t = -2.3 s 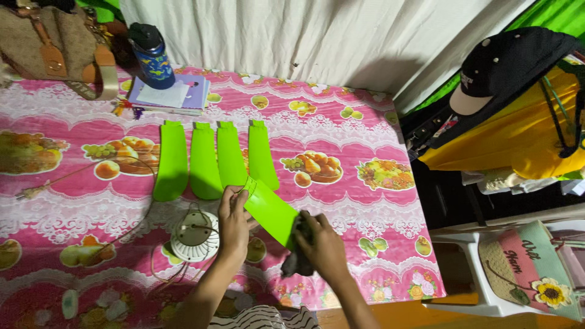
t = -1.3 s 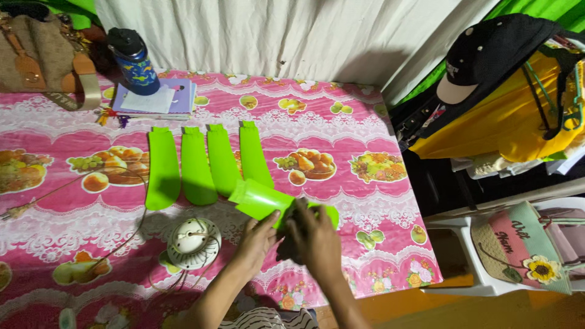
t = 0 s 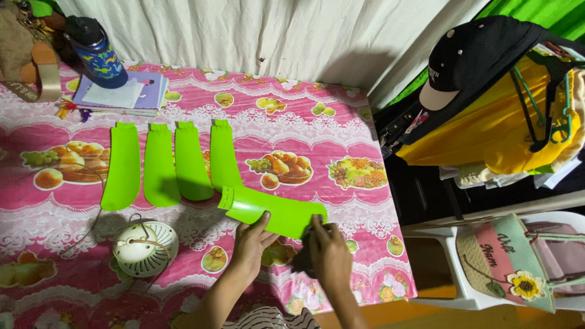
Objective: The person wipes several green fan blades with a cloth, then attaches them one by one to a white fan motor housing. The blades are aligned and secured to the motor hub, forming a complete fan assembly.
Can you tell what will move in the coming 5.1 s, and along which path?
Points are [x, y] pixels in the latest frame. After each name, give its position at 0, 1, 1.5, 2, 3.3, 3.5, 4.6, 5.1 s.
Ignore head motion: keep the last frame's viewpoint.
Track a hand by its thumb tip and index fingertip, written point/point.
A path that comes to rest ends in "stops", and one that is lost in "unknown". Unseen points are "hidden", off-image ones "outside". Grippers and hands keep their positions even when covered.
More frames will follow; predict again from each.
green fan blade: [274, 213] [268, 214] [250, 220] [231, 224] [255, 217] [260, 218] [239, 216] [219, 220]
dark gray cloth: [309, 247] [290, 248] [269, 249] [257, 248] [272, 256] [294, 246] [272, 255] [258, 255]
left hand: [266, 215]/[269, 212] [258, 218]/[263, 217] [243, 223]/[250, 219] [226, 226]/[234, 224] [244, 218]/[250, 217] [251, 219]/[257, 216] [223, 221]/[234, 216] [204, 220]/[216, 215]
right hand: [312, 233]/[315, 214] [292, 237]/[295, 215] [271, 235]/[275, 214] [262, 224]/[266, 211] [277, 242]/[282, 217] [303, 221]/[307, 210] [272, 242]/[273, 217] [265, 233]/[268, 215]

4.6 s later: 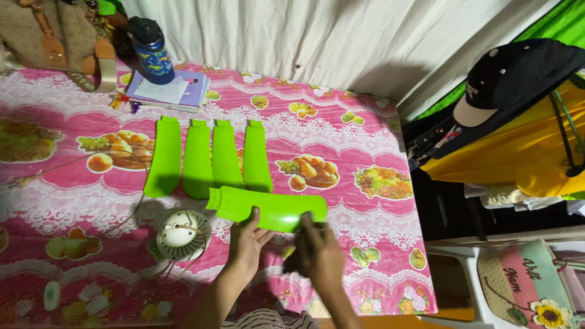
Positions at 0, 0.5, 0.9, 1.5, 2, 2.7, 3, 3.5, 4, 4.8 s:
green fan blade: [269, 209] [252, 210] [264, 223] [262, 205] [274, 212] [283, 212] [274, 211] [263, 201] [267, 199] [277, 197]
dark gray cloth: [300, 249] [286, 247] [277, 241] [280, 232] [303, 240] [311, 238] [312, 242] [303, 238] [301, 234] [308, 242]
left hand: [255, 212]/[264, 208] [239, 209]/[248, 206] [263, 223]/[263, 222] [259, 207]/[265, 208] [265, 209]/[270, 208] [273, 212]/[277, 211] [262, 210]/[267, 209] [252, 198]/[258, 196] [255, 195]/[260, 195] [267, 194]/[272, 193]
right hand: [300, 236]/[303, 212] [295, 227]/[299, 210] [288, 210]/[289, 203] [293, 209]/[299, 193] [317, 216]/[320, 202] [316, 217]/[320, 200] [317, 222]/[320, 207] [310, 216]/[316, 199] [310, 213]/[316, 196] [313, 229]/[318, 206]

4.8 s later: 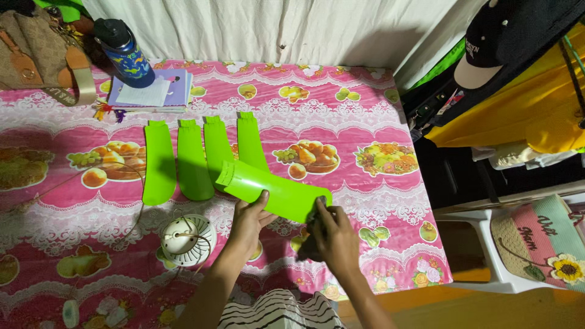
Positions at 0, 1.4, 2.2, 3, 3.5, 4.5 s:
dark gray cloth: [313, 238] [312, 222] [314, 226] [305, 218] [312, 217] [318, 228]
left hand: [264, 192]/[270, 191] [269, 195]/[276, 192] [267, 198]/[274, 197] [277, 200]/[277, 196] [276, 197]/[275, 192] [267, 199]/[273, 197]
right hand: [316, 223]/[318, 199] [316, 204]/[321, 185] [321, 211]/[325, 190] [309, 205]/[313, 182] [315, 201]/[320, 178] [327, 208]/[329, 192]

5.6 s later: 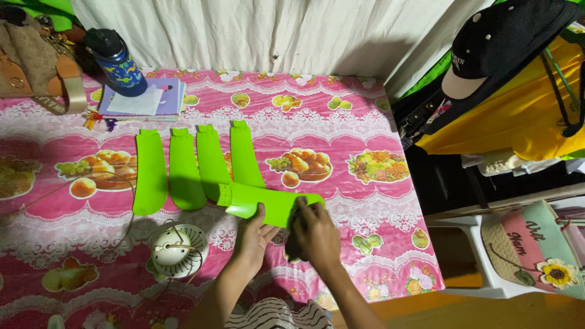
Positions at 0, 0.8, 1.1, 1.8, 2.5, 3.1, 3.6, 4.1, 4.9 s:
green fan blade: [271, 205] [277, 205] [273, 210] [291, 198] [282, 195] [272, 195] [274, 194] [272, 197] [288, 213]
dark gray cloth: [295, 237] [284, 231] [296, 232] [301, 246] [292, 224] [294, 234] [291, 231] [288, 233] [291, 210]
left hand: [261, 208]/[270, 205] [267, 206]/[271, 206] [264, 203]/[267, 203] [273, 206]/[276, 202] [272, 209]/[276, 197] [263, 209]/[268, 196] [263, 208]/[269, 196] [264, 209]/[271, 198] [277, 220]/[284, 207]
right hand: [295, 219]/[300, 197] [280, 219]/[284, 195] [290, 242]/[292, 206] [300, 224]/[295, 226] [284, 238]/[284, 217] [293, 244]/[283, 229] [291, 246]/[281, 226] [289, 247]/[279, 226] [287, 220]/[288, 204]

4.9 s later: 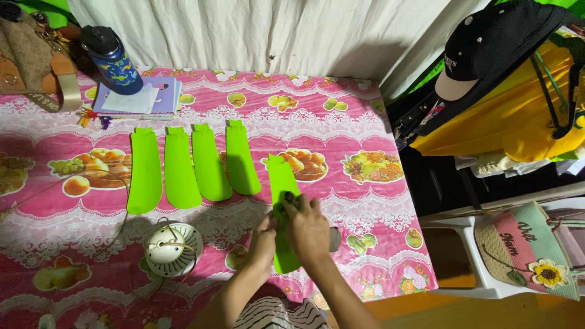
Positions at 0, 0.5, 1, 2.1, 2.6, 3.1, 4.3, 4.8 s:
green fan blade: [286, 212] [284, 210] [275, 222] [239, 226] [257, 226] [280, 230] [304, 227] [295, 219]
dark gray cloth: [290, 208] [290, 202] [279, 209] [231, 218] [244, 214] [302, 198] [337, 200] [338, 197]
left hand: [275, 219]/[282, 207] [271, 220]/[277, 206] [261, 237]/[265, 223] [228, 242]/[238, 223] [241, 245]/[254, 222] [260, 231]/[266, 216] [291, 231]/[294, 216] [268, 231]/[278, 211]
right hand: [285, 219]/[286, 203] [280, 216]/[283, 195] [271, 214]/[272, 200] [228, 225]/[242, 197] [240, 216]/[245, 195] [296, 196]/[301, 180] [333, 197]/[338, 193] [335, 193]/[340, 182]

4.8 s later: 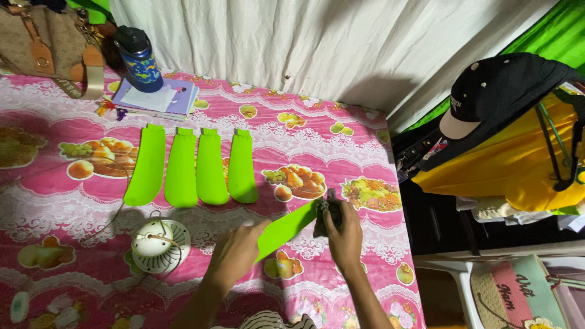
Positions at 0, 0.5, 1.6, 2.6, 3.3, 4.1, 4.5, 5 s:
green fan blade: [282, 229] [264, 241] [239, 238] [269, 221] [283, 224] [274, 225] [264, 245] [232, 215]
dark gray cloth: [327, 214] [297, 221] [273, 210] [298, 232] [302, 241] [298, 228] [286, 233] [274, 253]
left hand: [255, 238]/[268, 220] [245, 243]/[253, 226] [215, 241]/[226, 225] [249, 229]/[252, 216] [266, 226]/[269, 217] [258, 226]/[260, 215] [258, 241]/[259, 240] [220, 206]/[227, 205]
right hand: [325, 209]/[332, 200] [290, 218]/[296, 209] [274, 211]/[278, 200] [310, 215]/[310, 207] [308, 218]/[302, 223] [301, 205]/[297, 206] [278, 216]/[275, 215] [269, 235]/[267, 235]

